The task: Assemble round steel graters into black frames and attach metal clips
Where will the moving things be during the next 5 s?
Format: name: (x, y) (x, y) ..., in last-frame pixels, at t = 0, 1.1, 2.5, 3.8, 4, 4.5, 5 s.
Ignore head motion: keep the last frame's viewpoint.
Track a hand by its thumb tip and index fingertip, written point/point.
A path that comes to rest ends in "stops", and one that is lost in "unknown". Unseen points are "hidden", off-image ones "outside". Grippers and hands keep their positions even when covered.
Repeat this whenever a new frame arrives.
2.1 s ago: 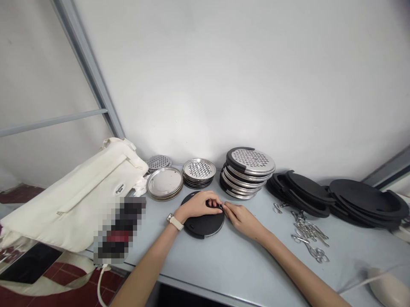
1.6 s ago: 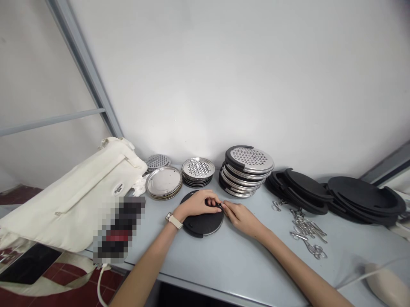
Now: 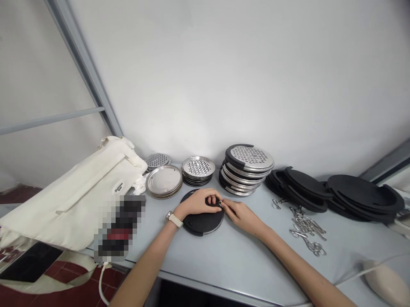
right hand: (223, 205)/(222, 212) (223, 204)/(226, 214) (224, 204)/(231, 216) (222, 206)/(222, 214) (223, 206)/(225, 216) (223, 206)/(230, 217) (223, 208)/(232, 216)

